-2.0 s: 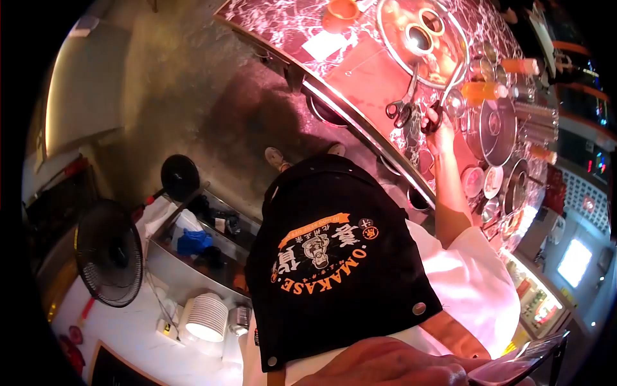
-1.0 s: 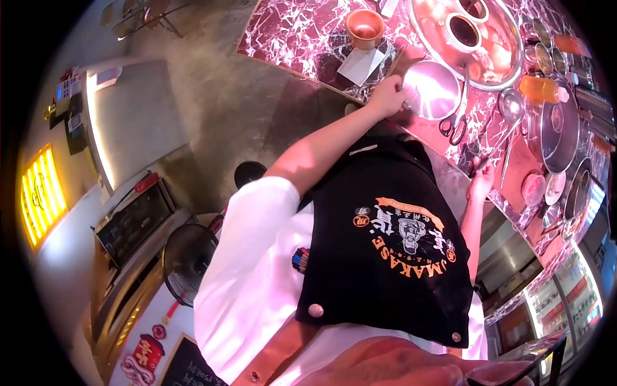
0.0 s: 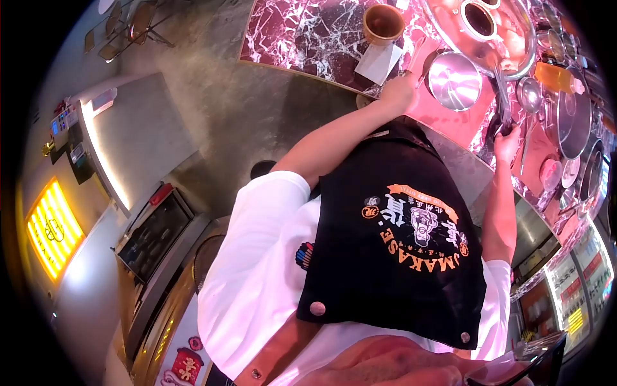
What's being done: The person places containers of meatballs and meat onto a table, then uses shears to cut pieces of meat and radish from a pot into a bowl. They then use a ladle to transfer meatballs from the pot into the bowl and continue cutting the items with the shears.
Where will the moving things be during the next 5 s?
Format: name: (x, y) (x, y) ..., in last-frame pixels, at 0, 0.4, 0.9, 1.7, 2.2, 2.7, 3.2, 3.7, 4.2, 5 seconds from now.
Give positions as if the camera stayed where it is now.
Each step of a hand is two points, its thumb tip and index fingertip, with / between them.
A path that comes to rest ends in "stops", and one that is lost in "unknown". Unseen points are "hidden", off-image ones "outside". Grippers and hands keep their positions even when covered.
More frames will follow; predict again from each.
black-handled kitchen shears: (504, 114) (512, 129) (506, 135) (501, 115) (508, 128) (524, 124) (526, 119) (529, 106) (499, 9) (510, 21)
thin two-pronged metal fork: (415, 58) (381, 105) (391, 97) (404, 78) (418, 41) (429, 10) outside outside outside (434, 11)
left hand: (415, 91)/(410, 87) (365, 114)/(364, 109) (375, 104)/(374, 99) (393, 98)/(393, 94) (442, 26)/(437, 22) outside outside (444, 1)/(450, 3) (445, 0)/outside (442, 22)/(436, 19)
right hand: (501, 132)/(512, 124) (494, 132)/(505, 134) (487, 135)/(495, 138) (489, 129)/(494, 128) (501, 134)/(508, 130) (517, 139)/(524, 130) (521, 136)/(527, 125) (523, 122)/(529, 113) (520, 29)/(518, 15) (530, 37)/(527, 27)

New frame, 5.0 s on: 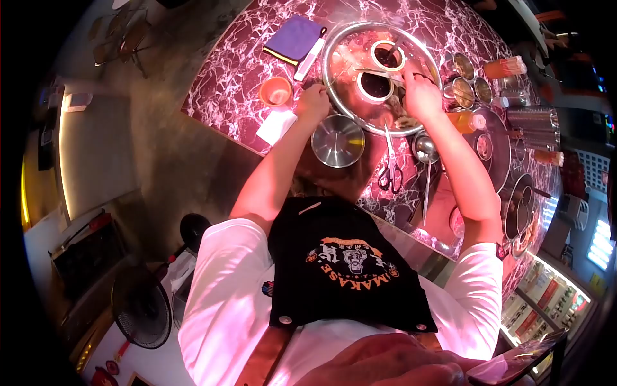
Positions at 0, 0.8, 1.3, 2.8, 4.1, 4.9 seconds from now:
black-handled kitchen shears: (390, 76) (391, 53) (383, 127) (419, 132) (367, 154) (412, 147)
thin two-pronged metal fork: (333, 81) (344, 69) (320, 138) (346, 65) (305, 135) (333, 91)
left hand: (326, 89)/(325, 87) (339, 78)/(339, 77) (303, 148)/(307, 145) (342, 72)/(346, 74) (290, 143)/(294, 145) (350, 63)/(344, 62)
right hand: (411, 86)/(409, 77) (410, 61)/(402, 51) (414, 145)/(407, 125) (429, 160)/(434, 142) (383, 166)/(380, 153) (422, 171)/(426, 152)

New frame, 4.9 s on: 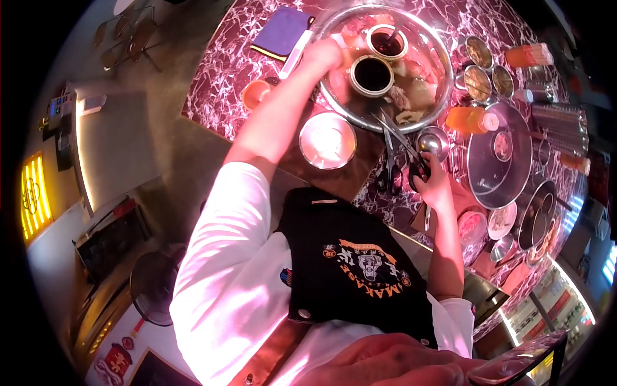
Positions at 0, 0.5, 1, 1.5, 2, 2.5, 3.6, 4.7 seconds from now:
black-handled kitchen shears: (408, 150) (400, 80) (379, 44) (376, 49) (381, 63) (345, 166) (335, 175) (370, 222)
thin two-pronged metal fork: (324, 86) (341, 62) (341, 56) (345, 51) (339, 61) (296, 166) (296, 161) hidden
left hand: (336, 55)/(333, 54) (335, 66)/(338, 70) (333, 65)/(337, 68) (337, 61)/(340, 63) (330, 76)/(333, 76) (282, 179)/(286, 175) (282, 172)/(287, 169) (309, 152)/(304, 133)
right hand: (417, 178)/(424, 156) (414, 106)/(419, 88) (392, 63)/(400, 46) (393, 62)/(395, 51) (386, 82)/(397, 62) (353, 194)/(360, 172) (347, 204)/(354, 181) (366, 247)/(381, 226)

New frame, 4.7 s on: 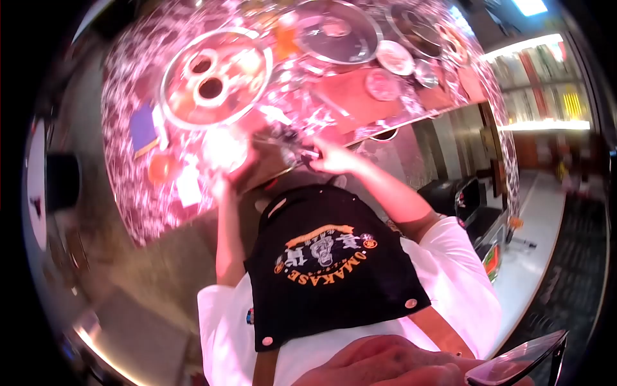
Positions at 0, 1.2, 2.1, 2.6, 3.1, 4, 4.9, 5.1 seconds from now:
black-handled kitchen shears: (294, 148) (440, 69) (429, 11) (423, 21) (418, 40) (423, 45) (442, 32) (435, 39)
small steel bowl: (227, 149) (417, 98) stops
thin two-pronged metal fork: hidden (401, 87) (400, 105) (409, 106) (423, 54) (422, 50) (416, 45) (418, 46)
left hand: (220, 167)/(207, 161) (411, 103)/(406, 97) (412, 121)/(404, 117) (424, 119)/(416, 118) (428, 62)/(422, 61) (425, 56)/(420, 56) (419, 52)/(416, 51) (421, 53)/(417, 51)
right hand: (314, 165)/(305, 143) (445, 86)/(448, 77) (434, 10)/(431, 4) (432, 24)/(424, 17) (425, 38)/(417, 37) (432, 44)/(421, 42) (451, 36)/(442, 28) (444, 40)/(432, 35)

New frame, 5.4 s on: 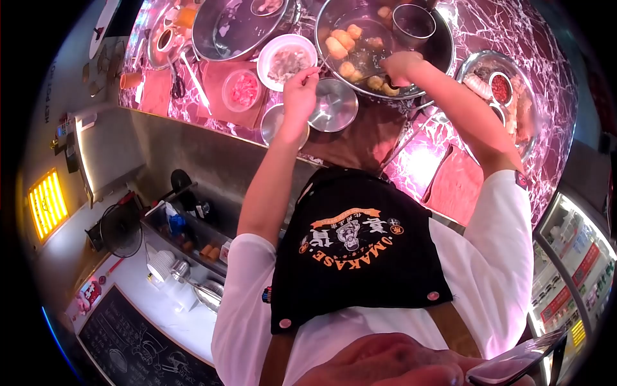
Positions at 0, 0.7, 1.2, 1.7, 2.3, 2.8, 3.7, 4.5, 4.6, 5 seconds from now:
black-handled kitchen shears: (380, 72) (408, 72) (399, 68) (322, 117) (301, 154) (299, 148) (306, 142) (369, 58) (375, 59) (389, 66)
thin two-pronged metal fork: (326, 60) (350, 74) (349, 76) (280, 130) (274, 149) (281, 142) (263, 154) (297, 102) (306, 86) (336, 63)
left hand: (317, 75)/(318, 69) (339, 83)/(339, 79) (342, 83)/(342, 80) (272, 142)/(277, 135) (269, 159)/(271, 153) (276, 154)/(278, 150) (256, 169)/(259, 164) (287, 123)/(288, 117) (295, 107)/(296, 101) (325, 77)/(325, 73)
right hand: (405, 81)/(395, 70) (432, 91)/(418, 69) (419, 91)/(407, 73) (349, 136)/(328, 110) (314, 175)/(312, 144) (308, 172)/(315, 141) (326, 158)/(317, 141) (382, 68)/(383, 56) (390, 72)/(387, 60) (410, 88)/(402, 63)

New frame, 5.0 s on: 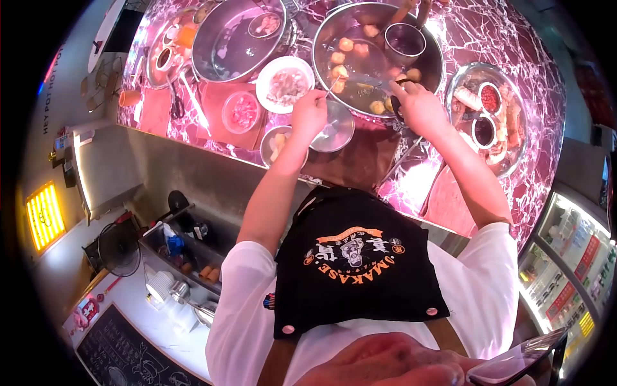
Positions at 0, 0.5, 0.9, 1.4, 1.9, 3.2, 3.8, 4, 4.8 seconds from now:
black-handled kitchen shears: (384, 86) (359, 28) (378, 43) (402, 96) (396, 97) (252, 159) (158, 157) (155, 146) (156, 99)
small steel bowl: (282, 149) (282, 149) (282, 149) (282, 149) (282, 149) (267, 151) (180, 149) (167, 138) (167, 78)
thin two-pronged metal fork: (334, 85) (335, 89) (330, 92) (343, 91) (360, 96) (235, 146) (160, 160) (145, 145) (146, 82)
left hand: (323, 99)/(323, 94) (327, 109)/(329, 104) (322, 112)/(325, 108) (330, 108)/(332, 103) (351, 111)/(352, 105) (246, 169)/(240, 154) (170, 170)/(165, 160) (157, 157)/(152, 149) (149, 95)/(149, 80)
right hand: (404, 106)/(396, 82) (367, 32)/(375, 32) (403, 53)/(398, 43) (429, 120)/(419, 94) (408, 118)/(407, 84) (259, 174)/(267, 151) (163, 164)/(160, 151) (163, 157)/(162, 140) (153, 119)/(163, 102)

